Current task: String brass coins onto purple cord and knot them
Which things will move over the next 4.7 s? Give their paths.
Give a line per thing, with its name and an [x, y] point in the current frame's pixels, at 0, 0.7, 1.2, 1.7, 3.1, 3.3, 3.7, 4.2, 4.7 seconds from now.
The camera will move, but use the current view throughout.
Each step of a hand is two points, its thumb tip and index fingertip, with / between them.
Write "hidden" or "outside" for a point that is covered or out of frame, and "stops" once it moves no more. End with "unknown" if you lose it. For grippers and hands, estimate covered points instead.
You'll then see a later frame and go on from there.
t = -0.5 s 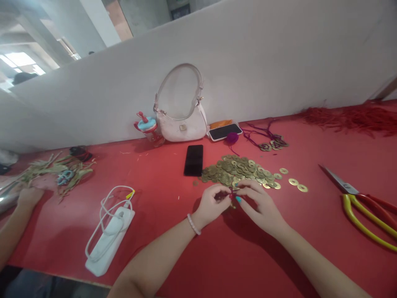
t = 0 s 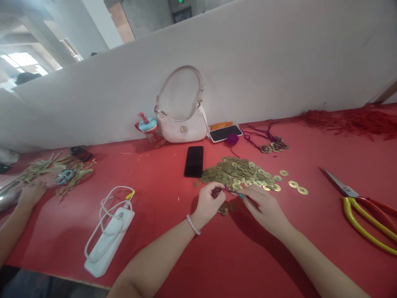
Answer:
brass coins knotted on purple cord: [225, 203] [233, 198] [232, 200] [229, 201] [231, 202] [224, 203] [225, 204] [228, 202] [230, 201]
left hand: [224, 193]/[226, 190] [231, 201]/[237, 200] [233, 200]/[234, 196] [231, 198]/[234, 193] [232, 195]/[238, 195] [225, 188]/[229, 187] [224, 189]/[228, 187] [225, 190]/[230, 188] [228, 192]/[234, 192]
right hand: [244, 195]/[236, 194] [246, 196]/[237, 195] [242, 196]/[236, 197] [243, 199]/[233, 196] [230, 203]/[229, 203] [231, 208]/[227, 210] [234, 206]/[232, 211] [237, 201]/[239, 209] [237, 201]/[242, 211]

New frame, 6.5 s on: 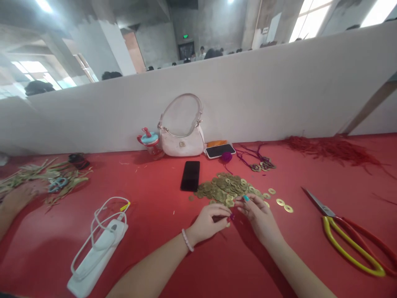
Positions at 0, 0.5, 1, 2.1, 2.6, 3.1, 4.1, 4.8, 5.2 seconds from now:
brass coins knotted on purple cord: [234, 214] [227, 218] [225, 218] [224, 216] [222, 218] [227, 216] [231, 217] [226, 215] [224, 217]
left hand: [229, 220]/[234, 220] [229, 214]/[233, 215] [227, 212]/[232, 212] [223, 210]/[228, 209] [222, 206]/[226, 206] [228, 213]/[232, 214] [232, 228]/[240, 227] [224, 215]/[228, 213] [222, 213]/[226, 212]
right hand: [246, 199]/[246, 198] [233, 205]/[232, 205] [232, 209]/[230, 209] [233, 212]/[229, 204] [235, 218]/[228, 209] [234, 212]/[227, 210] [234, 210]/[230, 210] [234, 212]/[233, 203] [231, 219]/[227, 213]

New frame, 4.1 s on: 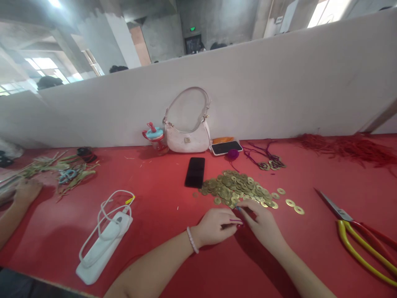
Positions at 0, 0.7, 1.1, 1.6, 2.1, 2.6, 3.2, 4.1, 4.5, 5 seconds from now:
brass coins knotted on purple cord: [237, 216] [231, 214] [230, 215] [229, 216] [235, 214] stops
left hand: [238, 227]/[246, 227] [229, 213]/[233, 212] [227, 211]/[232, 210] [224, 210]/[229, 207] [232, 217]/[239, 215] [231, 213]/[237, 211] [229, 212]/[235, 210] [231, 212]/[236, 212] stops
right hand: [240, 208]/[236, 208] [241, 210]/[239, 202] [237, 217]/[233, 211] [241, 225]/[232, 226] [244, 211]/[237, 210] [241, 211]/[236, 210] [240, 215]/[231, 210] [237, 214]/[233, 211] [236, 214]/[234, 210] [239, 213]/[236, 209]

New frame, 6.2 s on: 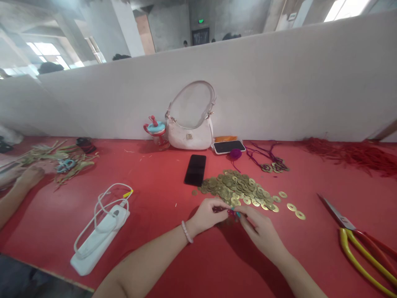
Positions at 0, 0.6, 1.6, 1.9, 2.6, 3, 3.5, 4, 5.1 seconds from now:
brass coins knotted on purple cord: [230, 216] [231, 216] [220, 214] [219, 214] [220, 213] [222, 213] [225, 211] [227, 212] [237, 218]
left hand: [231, 214]/[234, 213] [233, 212]/[237, 214] [220, 198]/[224, 194] [222, 200]/[226, 196] [220, 198]/[223, 195] [218, 201]/[225, 197] [223, 203]/[231, 201] [227, 205]/[234, 203] [237, 220]/[243, 223]
right hand: [241, 215]/[233, 212] [233, 214]/[230, 219] [238, 215]/[227, 208] [233, 218]/[216, 210] [228, 217]/[228, 222] [231, 214]/[229, 216] [232, 210]/[231, 212] [234, 209]/[231, 199] [241, 201]/[237, 202]

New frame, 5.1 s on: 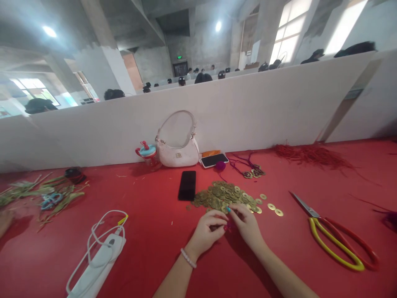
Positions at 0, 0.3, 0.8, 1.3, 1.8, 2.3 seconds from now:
brass coins knotted on purple cord: [227, 225] [223, 224] [221, 222] [215, 228] [220, 225] [221, 223]
left hand: [227, 226]/[232, 228] [221, 218]/[225, 219] [220, 218]/[225, 218] [212, 212]/[216, 211] [217, 217]/[222, 217] [220, 219]/[224, 220]
right hand: [228, 208]/[226, 210] [229, 210]/[226, 205] [227, 217]/[223, 215] [229, 221]/[227, 225] [232, 217]/[225, 214] [227, 218]/[223, 218]

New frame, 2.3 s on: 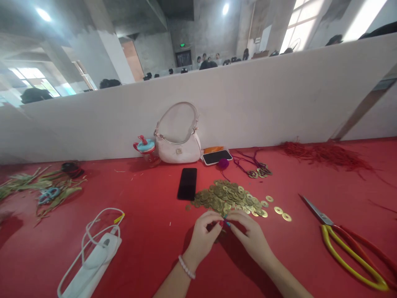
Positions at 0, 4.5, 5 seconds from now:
brass coins knotted on purple cord: [223, 227] [259, 170] [259, 170]
right hand: [229, 222]/[225, 221] [254, 155]/[255, 138] [227, 177]/[222, 172]

